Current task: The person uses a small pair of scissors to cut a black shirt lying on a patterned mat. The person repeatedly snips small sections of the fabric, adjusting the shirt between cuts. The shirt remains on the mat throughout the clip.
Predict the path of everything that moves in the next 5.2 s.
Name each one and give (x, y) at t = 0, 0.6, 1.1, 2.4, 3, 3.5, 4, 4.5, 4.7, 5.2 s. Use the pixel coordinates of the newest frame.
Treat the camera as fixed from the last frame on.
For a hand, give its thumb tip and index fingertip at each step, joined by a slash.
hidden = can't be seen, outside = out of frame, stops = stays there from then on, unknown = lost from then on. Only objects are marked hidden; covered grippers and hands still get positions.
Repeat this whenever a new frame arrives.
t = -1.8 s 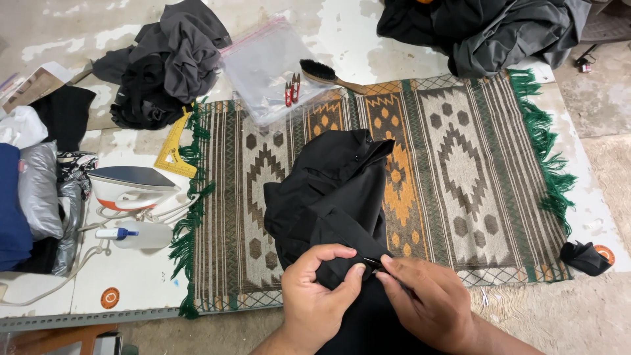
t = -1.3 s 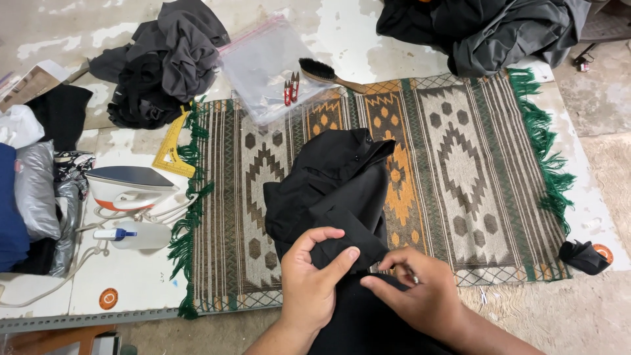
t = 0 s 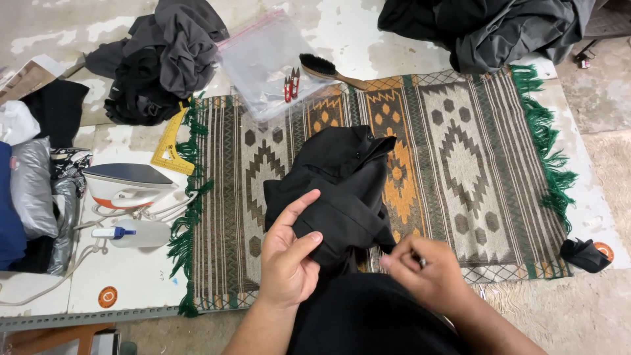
small black and silver thread scissors: (417, 258) (428, 239) (417, 241) (432, 234) (398, 246) (395, 271) (398, 262) (415, 249) (404, 264) (407, 248)
left hand: (320, 234)/(318, 194) (325, 243)/(311, 180) (337, 254)/(332, 182) (331, 256)/(342, 261) (339, 267)/(324, 269) (351, 264)/(363, 252) (351, 264)/(364, 247) (361, 288)/(365, 252) (361, 286)/(363, 243) (357, 274)/(359, 229)
right hand: (381, 260)/(386, 262) (401, 241)/(399, 244) (390, 245)/(395, 250) (394, 233)/(395, 219) (365, 251)/(369, 243) (382, 249)/(377, 251) (367, 258)/(364, 244) (378, 252)/(381, 251) (366, 282)/(384, 271) (371, 254)/(375, 253)

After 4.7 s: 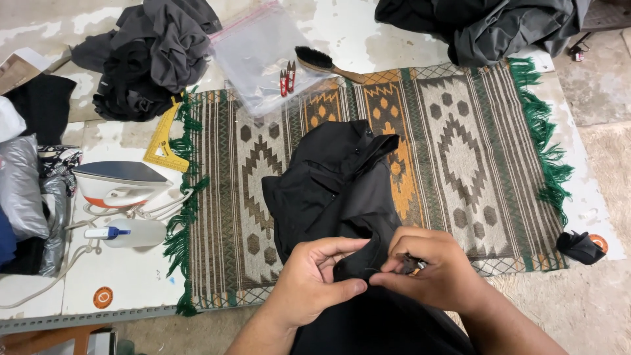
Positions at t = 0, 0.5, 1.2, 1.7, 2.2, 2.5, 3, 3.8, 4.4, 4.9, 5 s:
small black and silver thread scissors: (410, 263) (412, 247) (406, 248) (400, 247) (407, 286) (411, 244) (392, 259) (373, 259) (365, 253) (388, 253) (390, 256)
left hand: (366, 287)/(367, 242) (363, 275)/(364, 229) (357, 259)/(355, 237) (356, 257)/(366, 249) (362, 259)/(365, 260) (360, 271)/(358, 274) (339, 249)/(337, 249) (333, 249)/(333, 248) (338, 250)/(336, 248) (331, 243)/(329, 243) (328, 238)/(327, 238)
right hand: (371, 282)/(389, 270) (376, 254)/(379, 252) (379, 256)/(381, 258) (372, 257)/(377, 263) (380, 301)/(374, 300) (399, 258)/(393, 232) (375, 266)/(380, 243) (360, 266)/(362, 249) (360, 264)/(364, 251) (372, 258)/(375, 239) (375, 261)/(375, 240)

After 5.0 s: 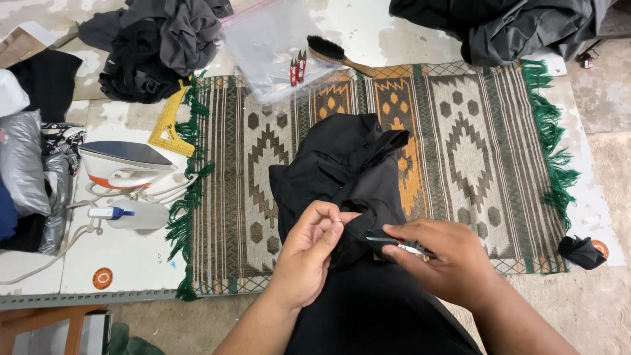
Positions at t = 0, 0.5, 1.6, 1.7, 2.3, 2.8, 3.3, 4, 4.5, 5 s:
small black and silver thread scissors: (402, 246) (396, 244) (398, 248) (397, 248) (397, 250) (397, 250) (408, 232) (394, 240) (397, 243) (402, 256)
left hand: (341, 225)/(340, 225) (354, 227)/(353, 232) (360, 230)/(358, 238) (360, 232)/(357, 239) (361, 234)/(358, 242) (359, 232)/(357, 241) (349, 235)/(347, 241) (271, 246)/(263, 219) (358, 256)/(359, 256) (360, 257)/(361, 254)
right hand: (387, 250)/(388, 230) (386, 257)/(380, 241) (384, 263)/(375, 249) (384, 263)/(374, 251) (385, 265)/(377, 253) (385, 265)/(376, 251) (388, 245)/(371, 223) (377, 246)/(380, 253) (376, 250)/(377, 252) (397, 264)/(390, 235)

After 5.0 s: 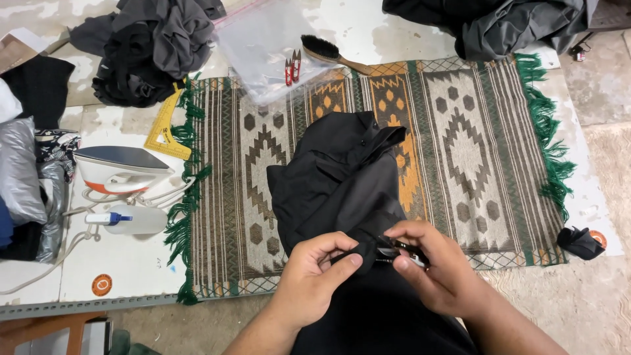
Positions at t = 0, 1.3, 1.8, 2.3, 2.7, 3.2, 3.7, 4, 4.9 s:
small black and silver thread scissors: (402, 253) (385, 259) (379, 257) (395, 262) (391, 263) (387, 260) (409, 232) (396, 239) (449, 202)
left hand: (360, 256)/(362, 253) (358, 257)/(360, 258) (358, 257)/(359, 260) (358, 259)/(361, 258) (359, 260)/(362, 261) (360, 259)/(362, 262) (367, 271)/(361, 263) (352, 251)/(356, 256) (343, 265)/(340, 271)
right hand: (397, 261)/(390, 233) (380, 269)/(388, 255) (378, 267)/(385, 255) (384, 272)/(391, 248) (379, 270)/(386, 253) (381, 267)/(384, 253) (388, 247)/(381, 218) (375, 257)/(369, 231) (428, 214)/(430, 201)

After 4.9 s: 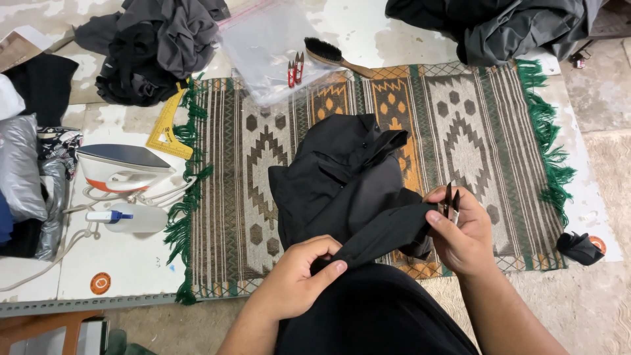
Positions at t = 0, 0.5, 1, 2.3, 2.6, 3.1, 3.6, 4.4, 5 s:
small black and silver thread scissors: (451, 203) (456, 195) (412, 257) (384, 264) (385, 265) (384, 266) (382, 264) (400, 268) (391, 266)
left hand: (344, 263)/(341, 270) (354, 280)/(359, 276) (362, 268)/(363, 261) (373, 276)/(370, 261) stops
right hand: (430, 214)/(432, 201) (436, 204)/(440, 190) (405, 266)/(400, 236) (388, 273)/(391, 256) (387, 272)/(391, 257) (386, 272)/(391, 259) (384, 271)/(388, 259) stops

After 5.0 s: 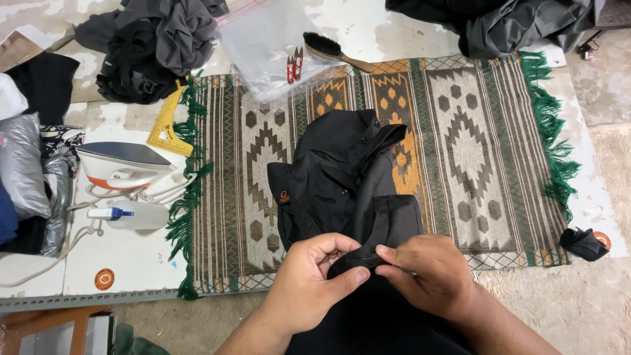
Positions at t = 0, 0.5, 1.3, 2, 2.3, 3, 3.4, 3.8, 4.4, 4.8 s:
small black and silver thread scissors: (385, 262) (391, 265) (399, 253) (432, 227) (432, 210) (405, 233) (413, 237) (404, 239) (410, 238) (398, 241)
left hand: (367, 272)/(366, 258) (366, 272)/(364, 258) (363, 252)/(365, 258) (365, 252)/(364, 239) (365, 261)/(366, 254) (365, 245)/(364, 260) (361, 243)/(357, 260) (365, 248)/(377, 245) (366, 245)/(368, 237) (379, 253)/(383, 247)
right hand: (377, 269)/(380, 252) (379, 270)/(381, 252) (376, 265)/(385, 259) (411, 230)/(417, 235) (413, 216)/(415, 220) (383, 240)/(387, 237) (392, 235)/(393, 237) (381, 244)/(381, 243) (390, 238)/(394, 240) (380, 246)/(384, 245)

